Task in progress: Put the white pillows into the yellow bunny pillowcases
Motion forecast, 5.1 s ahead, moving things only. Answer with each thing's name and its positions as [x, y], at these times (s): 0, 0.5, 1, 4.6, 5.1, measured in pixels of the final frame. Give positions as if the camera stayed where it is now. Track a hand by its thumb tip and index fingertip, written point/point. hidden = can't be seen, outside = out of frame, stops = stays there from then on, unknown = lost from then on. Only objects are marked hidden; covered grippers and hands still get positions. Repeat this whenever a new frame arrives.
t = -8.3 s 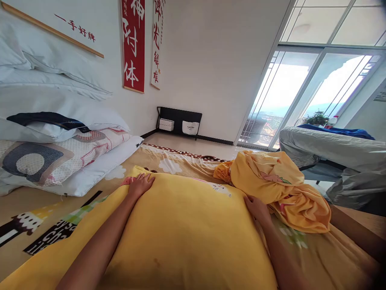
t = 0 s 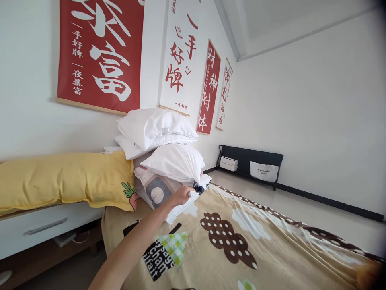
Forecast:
large white pillow: [157, 129] [157, 129] [157, 129] outside hidden
white pillow with navy stripe: [176, 163] [174, 169] [175, 168] [211, 171] [211, 171]
left hand: [194, 195]/[198, 196] [181, 218]/[186, 220] [163, 214]/[162, 218] outside unknown

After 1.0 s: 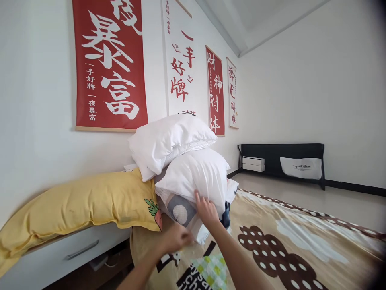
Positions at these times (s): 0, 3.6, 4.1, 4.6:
white pillow with navy stripe: [196, 177] [190, 169] stops
left hand: [192, 234]/[191, 238] outside unknown

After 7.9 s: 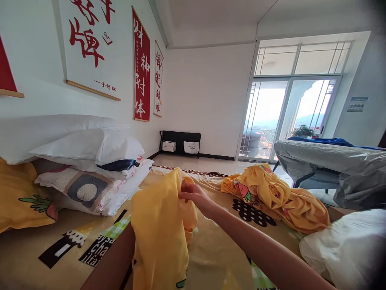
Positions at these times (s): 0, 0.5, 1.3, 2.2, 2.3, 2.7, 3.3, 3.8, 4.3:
yellow bunny pillowcase: [163, 226] [199, 213] [223, 196] [199, 229] [198, 229] [195, 223] [199, 211] [205, 188] [188, 214]
right hand: [177, 194]/[179, 193] [203, 163]/[210, 168] [223, 133]/[233, 141] [193, 187]/[184, 170] [189, 194]/[179, 181] [207, 198]/[209, 199] [238, 168]/[235, 166] [251, 149]/[252, 145] [235, 203]/[228, 196]

